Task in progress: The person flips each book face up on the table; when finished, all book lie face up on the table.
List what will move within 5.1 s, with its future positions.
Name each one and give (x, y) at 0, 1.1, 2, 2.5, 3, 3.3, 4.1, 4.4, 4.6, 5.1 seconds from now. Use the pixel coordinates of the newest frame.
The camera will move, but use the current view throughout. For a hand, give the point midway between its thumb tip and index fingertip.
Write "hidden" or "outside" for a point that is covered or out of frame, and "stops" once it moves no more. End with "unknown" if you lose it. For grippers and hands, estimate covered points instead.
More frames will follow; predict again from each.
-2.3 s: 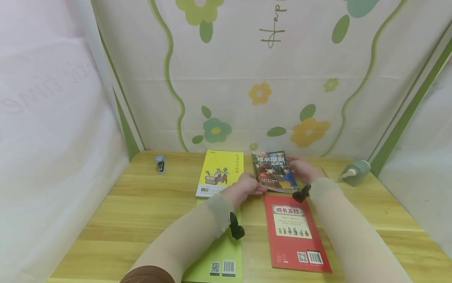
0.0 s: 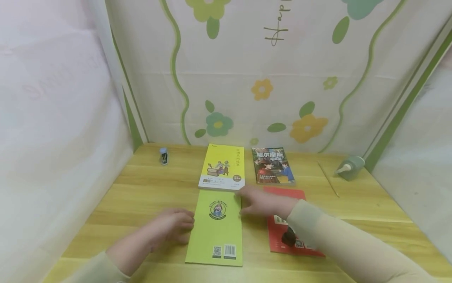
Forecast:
left hand: (192, 220) (184, 228) (193, 229) (194, 228) (191, 228) (191, 227) (193, 230) (197, 244) stops

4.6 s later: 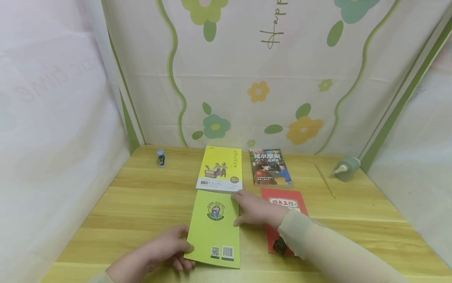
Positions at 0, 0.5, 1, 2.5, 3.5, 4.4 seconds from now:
lime green book: (214, 227) (214, 227) (214, 226) (217, 221) (219, 212) (221, 203)
left hand: (195, 246) (194, 245) (193, 243) (193, 238) (190, 227) (196, 229)
right hand: (231, 212) (231, 213) (233, 211) (242, 191) (245, 177) (248, 172)

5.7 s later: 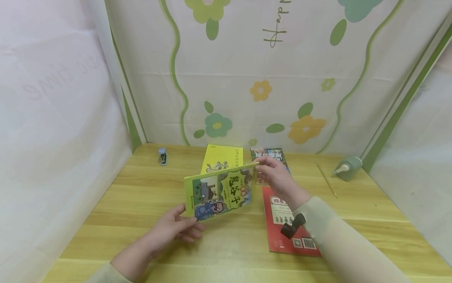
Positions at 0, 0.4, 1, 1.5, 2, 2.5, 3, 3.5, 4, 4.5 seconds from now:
lime green book: (220, 192) (221, 196) (225, 209) (227, 227) (222, 234) (220, 229) (214, 221) (209, 214) (211, 218) (213, 224)
left hand: (197, 215) (197, 216) (194, 217) (188, 218) (192, 233) (190, 227) (184, 223) (181, 221) (185, 228) (187, 237)
right hand: (255, 166) (253, 168) (250, 175) (244, 185) (236, 190) (238, 190) (241, 191) (243, 193) (242, 194) (238, 195)

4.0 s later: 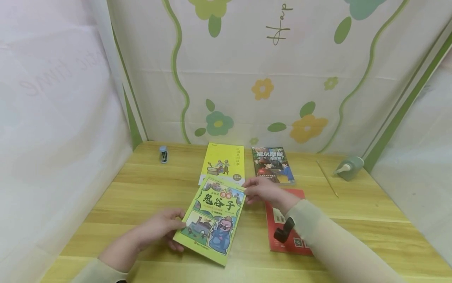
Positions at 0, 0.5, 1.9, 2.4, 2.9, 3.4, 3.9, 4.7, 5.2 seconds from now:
left hand: (186, 228) (188, 237) (187, 242) (185, 242) (209, 232) (251, 232) (261, 228) (271, 227) (271, 222)
right hand: (243, 193) (239, 194) (241, 197) (240, 197) (261, 187) (294, 185) (297, 198) stops

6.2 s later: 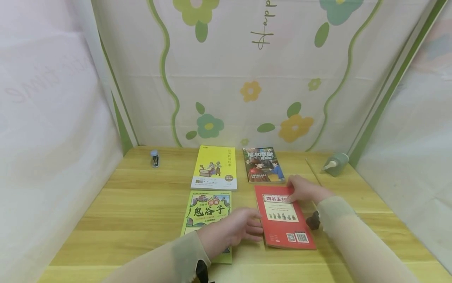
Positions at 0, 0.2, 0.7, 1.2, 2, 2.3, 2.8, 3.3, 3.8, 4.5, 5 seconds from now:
red book: (283, 215) (283, 215) (282, 215) (282, 215) (282, 217) (282, 218) (282, 216) (282, 213) (283, 208) (284, 203) (283, 200)
left hand: (261, 218) (263, 222) (265, 228) (270, 241) (271, 244) (270, 244) (269, 244) (267, 242) (265, 235) (262, 232) (260, 230)
right hand: (286, 196) (287, 196) (287, 196) (287, 196) (287, 194) (290, 189) (292, 186) (294, 181) (297, 176) (297, 169) (296, 163)

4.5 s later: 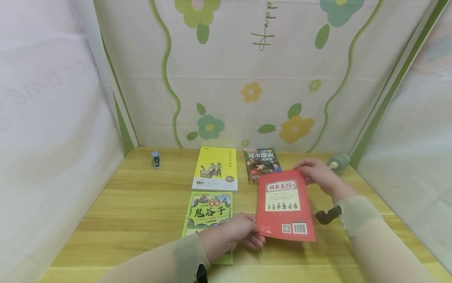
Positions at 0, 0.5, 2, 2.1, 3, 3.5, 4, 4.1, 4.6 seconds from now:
red book: (285, 204) (284, 201) (281, 197) (281, 197) (282, 199) (281, 193) stops
right hand: (298, 170) (297, 164) (293, 160) (293, 160) (293, 162) (293, 160) (293, 159) (294, 158) (297, 157)

